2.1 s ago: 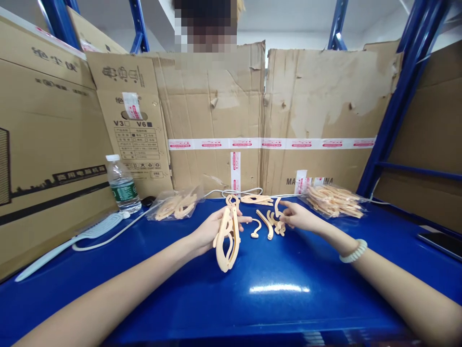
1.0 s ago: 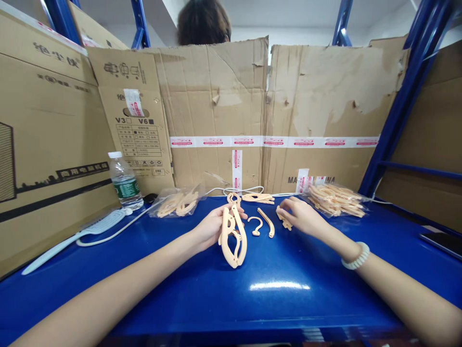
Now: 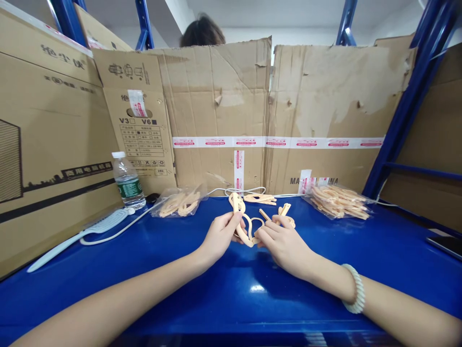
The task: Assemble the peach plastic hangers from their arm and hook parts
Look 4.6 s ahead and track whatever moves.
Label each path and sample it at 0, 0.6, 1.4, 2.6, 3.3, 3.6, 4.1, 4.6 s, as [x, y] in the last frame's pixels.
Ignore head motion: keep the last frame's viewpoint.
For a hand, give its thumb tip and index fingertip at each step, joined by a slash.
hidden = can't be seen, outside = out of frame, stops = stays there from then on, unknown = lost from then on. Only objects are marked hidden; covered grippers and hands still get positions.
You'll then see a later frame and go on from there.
peach folding plastic hanger: [242, 229] [230, 219] [229, 219] [238, 230] [241, 236] [237, 244] [233, 249] [232, 235]
peach hanger arm: [278, 218] [277, 206] [277, 224] [269, 215] stops
small curved peach hanger clip: hidden hidden hidden hidden [280, 244] [281, 257] [271, 234] [285, 213]
left hand: [247, 211]/[245, 226] [231, 201]/[230, 218] [228, 202]/[229, 217] [246, 214]/[247, 222] [246, 227]/[251, 224] [243, 236]/[247, 239] [248, 230]/[246, 237] [241, 215]/[241, 221]
right hand: [260, 234]/[260, 244] [279, 219]/[276, 225] [280, 230]/[271, 234] [262, 246]/[252, 245] [262, 225]/[260, 230] [257, 233]/[256, 246] [262, 230]/[269, 244] [285, 212]/[278, 216]

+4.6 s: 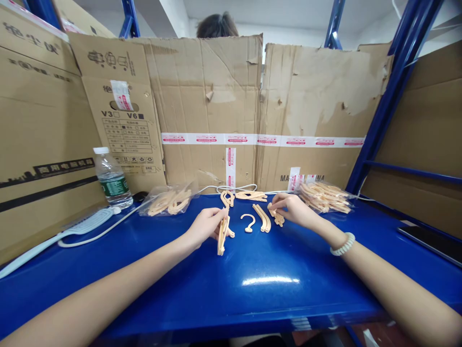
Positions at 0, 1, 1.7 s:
peach folding plastic hanger: [223, 231] [231, 225] [234, 232]
left hand: [232, 211]/[232, 218] [224, 205]/[223, 195] [243, 238]/[240, 239]
right hand: [274, 208]/[268, 212] [249, 239]/[248, 235] [247, 240]/[252, 239]

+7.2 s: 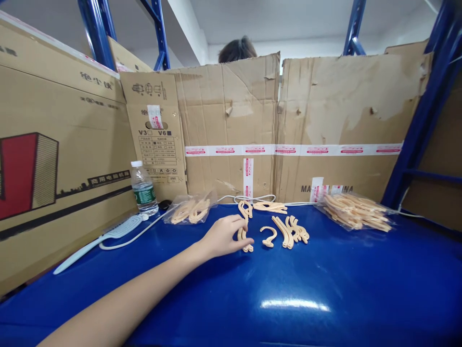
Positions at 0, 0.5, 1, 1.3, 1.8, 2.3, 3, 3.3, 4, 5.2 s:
peach folding plastic hanger: [244, 238] [250, 225] stops
peach folding plastic hanger: [245, 209] [247, 212] [250, 211] [255, 204] [248, 203] [236, 212] [258, 255] [259, 247] [255, 242] [246, 278]
small curved peach hanger clip: hidden hidden hidden hidden hidden hidden hidden hidden [294, 211] [295, 255]
left hand: [253, 242]/[247, 234] [250, 214]/[252, 206] [254, 213]/[257, 207] [261, 207]/[262, 200] [251, 208]/[250, 203] [236, 196]/[236, 204] [264, 242]/[258, 240] [257, 229]/[252, 230] [260, 232]/[254, 226] [272, 257]/[262, 274]

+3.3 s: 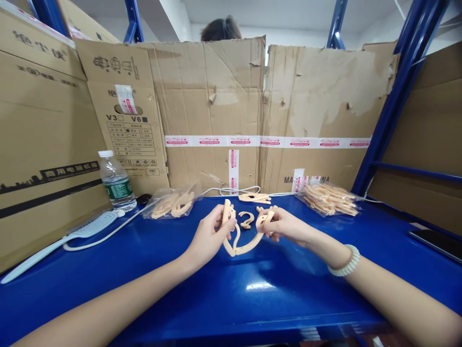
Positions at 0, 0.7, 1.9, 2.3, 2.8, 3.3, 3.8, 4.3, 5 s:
peach folding plastic hanger: [240, 236] [237, 231] [226, 267] [227, 257] [236, 252] [235, 245] [236, 230] [233, 222] [222, 219]
small curved peach hanger clip: hidden [274, 199] [274, 240] [285, 188] [282, 212] [280, 215] hidden hidden hidden
left hand: [238, 219]/[234, 220] [241, 221]/[236, 216] [252, 244]/[243, 261] [251, 237]/[251, 236] [245, 226]/[248, 223] [239, 219]/[243, 213] [241, 220]/[242, 217] [237, 211]/[238, 221] [223, 210]/[228, 217]
right hand: [257, 233]/[260, 229] [259, 218]/[261, 214] [251, 240]/[248, 251] [273, 200]/[274, 204] [277, 210]/[278, 210] [249, 263]/[230, 234] [249, 236]/[246, 237] [260, 224]/[256, 234] [266, 216]/[261, 221]

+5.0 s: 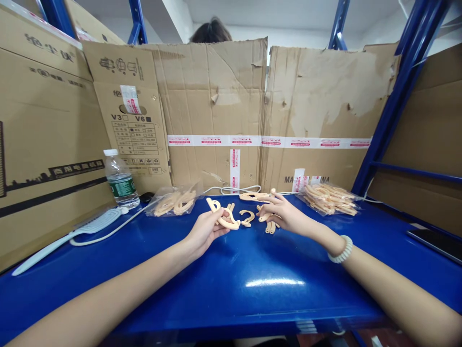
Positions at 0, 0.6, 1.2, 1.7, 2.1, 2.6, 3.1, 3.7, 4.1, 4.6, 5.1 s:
peach folding plastic hanger: [223, 216] [225, 214] [237, 223] [233, 223] [240, 224] [232, 228] [230, 239] [232, 242] [230, 247] [223, 244] [223, 244]
peach hanger arm: [273, 205] [275, 220] hidden hidden hidden hidden [265, 210] stops
small curved peach hanger clip: hidden hidden hidden hidden [245, 230] [274, 238] [273, 245] [276, 245] [274, 249] [261, 225] [279, 207]
left hand: [225, 208]/[229, 214] [232, 212]/[232, 214] [245, 225]/[243, 216] [238, 219]/[236, 212] [240, 224]/[242, 218] [231, 221]/[238, 215] [228, 231]/[244, 224] [236, 235]/[237, 233] [237, 240]/[235, 241] [234, 227]/[236, 233] [235, 217]/[234, 228]
right hand: [266, 214]/[261, 218] [263, 234]/[261, 230] [251, 236]/[242, 235] [250, 230]/[245, 224] [254, 216]/[247, 214] [252, 221]/[255, 224] [249, 229]/[249, 238] [247, 234]/[250, 244] [245, 236]/[252, 247] [250, 223]/[257, 236] [274, 205]/[271, 208]

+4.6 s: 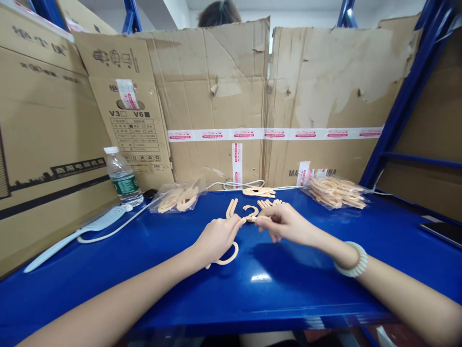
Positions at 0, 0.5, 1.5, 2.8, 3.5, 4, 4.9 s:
peach folding plastic hanger: [227, 241] [227, 241] [235, 229] [237, 228] [236, 226] [236, 227] [236, 223]
small curved peach hanger clip: [266, 222] [284, 202] [282, 208] stops
left hand: [238, 224]/[240, 230] [238, 213]/[238, 224] [235, 205]/[229, 213] [250, 233]/[249, 233] [244, 230]/[245, 234] [240, 231]/[243, 238] [237, 229]/[241, 241]
right hand: [255, 220]/[261, 232] [279, 200]/[276, 203] [255, 248]/[247, 238] [252, 232]/[255, 231] [251, 234]/[253, 233] [250, 241]/[251, 239] [248, 245]/[250, 242]

